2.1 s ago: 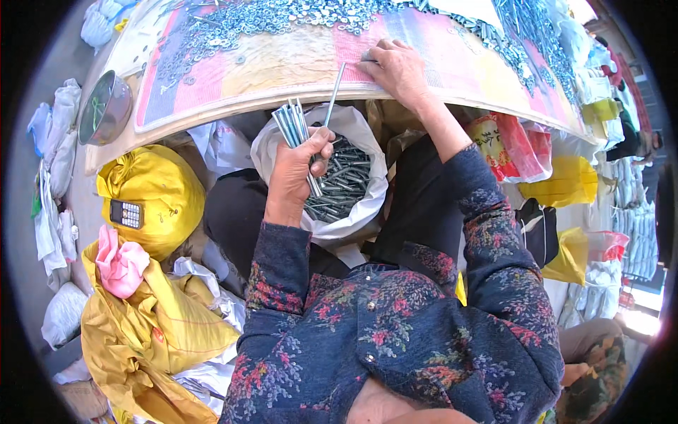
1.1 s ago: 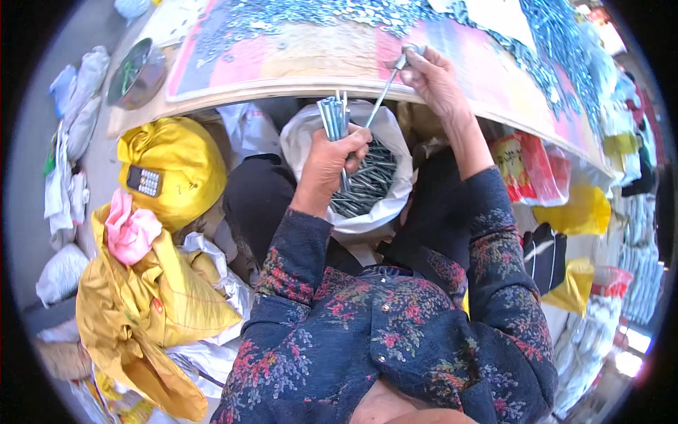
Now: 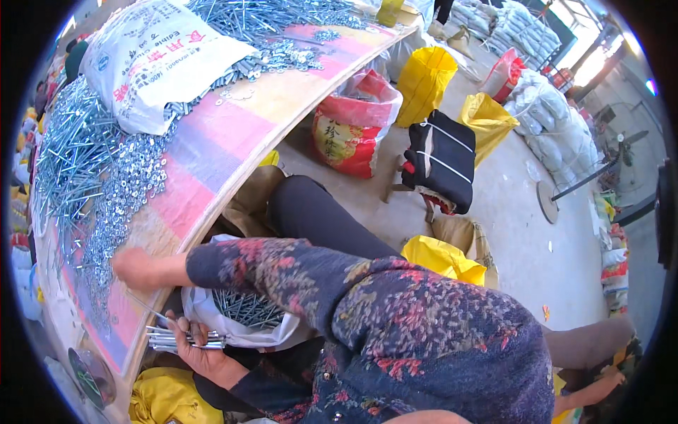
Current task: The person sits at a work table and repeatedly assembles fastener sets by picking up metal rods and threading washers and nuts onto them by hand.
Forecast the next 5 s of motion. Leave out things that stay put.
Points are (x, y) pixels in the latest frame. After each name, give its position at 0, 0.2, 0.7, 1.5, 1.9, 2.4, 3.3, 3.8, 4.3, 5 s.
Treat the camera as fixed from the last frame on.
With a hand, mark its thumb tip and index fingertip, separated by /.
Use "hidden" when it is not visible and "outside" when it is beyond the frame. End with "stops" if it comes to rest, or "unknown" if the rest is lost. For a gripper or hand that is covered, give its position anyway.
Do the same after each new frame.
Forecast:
bundle of long silver bolts: (182, 339) (177, 326) (191, 324) (179, 309) (184, 308) (184, 313) (185, 319) (188, 300) (205, 306) (199, 284)
long silver bolt: (169, 321) (168, 313) (166, 291) (161, 291) (163, 254) (162, 264) hidden hidden hidden hidden
long silver bolt: hidden hidden hidden hidden hidden hidden hidden (170, 266) (194, 274) (190, 237)
handful of short metal sleeves: hidden hidden (141, 275) hidden hidden hidden (172, 230) hidden hidden (171, 200)
left hand: (172, 322)/(169, 310) (192, 317)/(185, 305) (185, 305)/(187, 296) (177, 295)/(179, 295) (184, 293)/(185, 292) (180, 296)/(183, 295) (197, 291)/(194, 288) (195, 286)/(195, 284) (213, 286)/(211, 283) (210, 269)/(208, 263)
right hand: (130, 277)/(130, 274) (146, 273)/(146, 272) (153, 280)/(149, 282) (132, 195)/(131, 185) (141, 217)/(144, 218) (139, 227)/(137, 226) (178, 235)/(171, 227) (166, 150)/(168, 139) (176, 158)/(173, 157) (169, 204)/(172, 208)

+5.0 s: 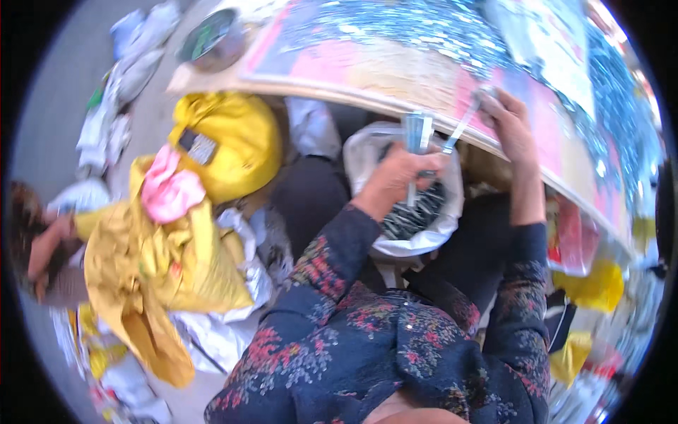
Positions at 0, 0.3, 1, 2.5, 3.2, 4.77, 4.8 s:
bundle of long silver bolts: (415, 148) (385, 141) (376, 133) hidden hidden (380, 106) (379, 109)
long silver bolt: (461, 127) (421, 123) (404, 88) (419, 130) (440, 108) (395, 83) (392, 83)
handful of short metal sleeves: (484, 96) (433, 97) (455, 80) hidden hidden hidden hidden
left hand: (442, 159)/(440, 152) (416, 140)/(414, 138) (402, 128)/(406, 123) (412, 159)/(410, 145) (415, 163)/(412, 142) (411, 115)/(406, 118) (411, 117)/(406, 120)
right hand: (482, 96)/(475, 98) (433, 101)/(436, 101) (413, 132)/(421, 98) (376, 148)/(399, 137) (399, 149)/(416, 135) (403, 99)/(407, 80) (405, 96)/(408, 80)

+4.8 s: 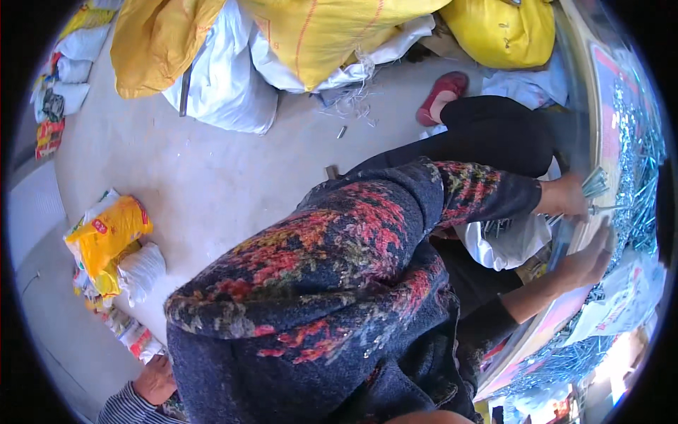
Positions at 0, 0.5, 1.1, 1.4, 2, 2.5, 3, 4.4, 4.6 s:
bundle of long silver bolts: (584, 191) (576, 200) (562, 180) (272, 155) (371, 174) (479, 244) (475, 250) (547, 226) (544, 227)
long silver bolt: (604, 208) (593, 211) (584, 218) (578, 232) (564, 238) hidden hidden hidden hidden
left hand: (583, 223)/(579, 216) (584, 231)/(583, 224) (554, 203)/(552, 191) (298, 155)/(304, 145) (394, 183)/(406, 184) (491, 250)/(488, 253) (491, 253)/(485, 256) (552, 233)/(544, 232) (549, 235)/(541, 233)
right hand: (604, 229)/(606, 222) (596, 227)/(594, 219) (587, 212)/(579, 196) (575, 229)/(575, 218) (556, 228)/(549, 225) (497, 243)/(499, 228) (504, 254)/(510, 242) (582, 282)/(586, 287) (581, 284)/(584, 287)

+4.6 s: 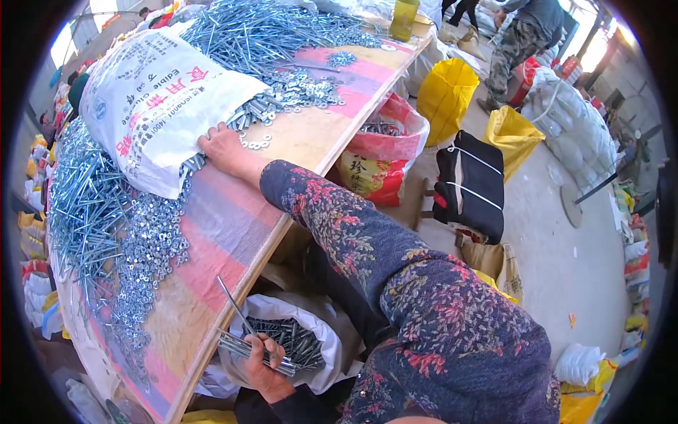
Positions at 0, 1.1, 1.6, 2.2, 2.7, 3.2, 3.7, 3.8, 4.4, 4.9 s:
bundle of long silver bolts: (256, 354) (238, 367) (238, 376) (245, 369) (237, 373) (232, 392) (238, 389) (234, 385) (231, 384) (227, 406)
long silver bolt: (236, 307) hidden (203, 346) (222, 325) (214, 331) (203, 351) (210, 362) (207, 358) (223, 362) (190, 385)
handful of short metal sleeves: hidden hidden (212, 341) (220, 262) (206, 301) (180, 299) hidden hidden hidden hidden
left hand: (251, 338)/(259, 337) (246, 350)/(235, 334) (235, 360)/(233, 356) (245, 350)/(253, 347) (239, 355)/(243, 351) (234, 373)/(232, 372) (215, 371)/(221, 365) (217, 371)/(222, 366) (246, 373)/(237, 357) (214, 395)/(208, 384)
right hand: (211, 150)/(208, 142) (213, 356)/(187, 341) (224, 352)/(203, 341) (221, 261)/(215, 264) (204, 305)/(205, 306) (186, 299)/(184, 292) (231, 381)/(230, 373) (227, 380)/(226, 372) (219, 351)/(214, 341) (161, 336)/(155, 332)

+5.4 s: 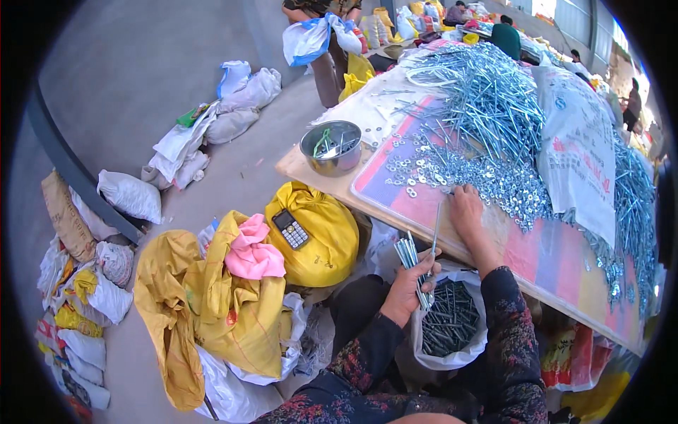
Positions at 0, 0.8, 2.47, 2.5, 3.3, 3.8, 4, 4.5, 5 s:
bundle of long silver bolts: (414, 269) (425, 272) (438, 276) (443, 279) (461, 298) (447, 280) (451, 283) (450, 288) (444, 290)
long silver bolt: (436, 231) (454, 245) (463, 247) (472, 247) (492, 267) (476, 245) (469, 260) (474, 253) hidden
handful of short metal sleeves: hidden (484, 215) hidden hidden (519, 240) (547, 227) hidden hidden hidden
left hand: (431, 256)/(437, 253) (450, 263)/(451, 264) (455, 270)/(459, 262) (460, 272)/(464, 266) (474, 286)/(478, 291) (465, 276)/(464, 273) (464, 272)/(466, 273) (461, 272)/(464, 275) (454, 283)/(461, 281)
right hand: (452, 197)/(455, 194) (479, 212)/(476, 219) (479, 230)/(473, 234) (485, 234)/(479, 238) (516, 238)/(509, 237) (538, 229)/(535, 230) (533, 211)/(534, 212) (519, 208)/(520, 206) (524, 235)/(526, 239)

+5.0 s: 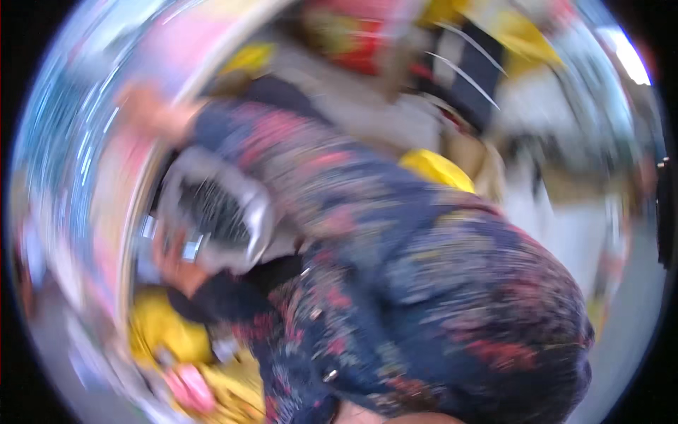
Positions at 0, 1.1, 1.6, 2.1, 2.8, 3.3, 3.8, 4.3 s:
bundle of long silver bolts: (172, 240) (171, 212) (230, 339) (359, 408) (319, 387) (313, 404) (365, 391) (377, 413)
long silver bolt: hidden (146, 160) (162, 204) (329, 419) (279, 389) (244, 402) (258, 355) (261, 344)
handful of short metal sleeves: hidden hidden hidden (294, 417) (247, 398) (247, 405) (265, 356) (267, 346)
dark long-handled tool: hidden (342, 417) (342, 417) (342, 417) (342, 417) (342, 417) (343, 406) outside
left hand: (164, 227)/(165, 214) (169, 197)/(170, 195) (234, 336)/(227, 321) (350, 409)/(347, 405) (309, 379)/(306, 378) (297, 405)/(298, 400) (351, 391)/(357, 385) (359, 422)/(359, 418)
right hand: (139, 104)/(148, 96) (132, 121)/(139, 117) (130, 199)/(125, 200) (305, 416)/(302, 413) (258, 397)/(253, 389) (242, 408)/(246, 407) (259, 356)/(267, 356) (266, 345)/(272, 344)

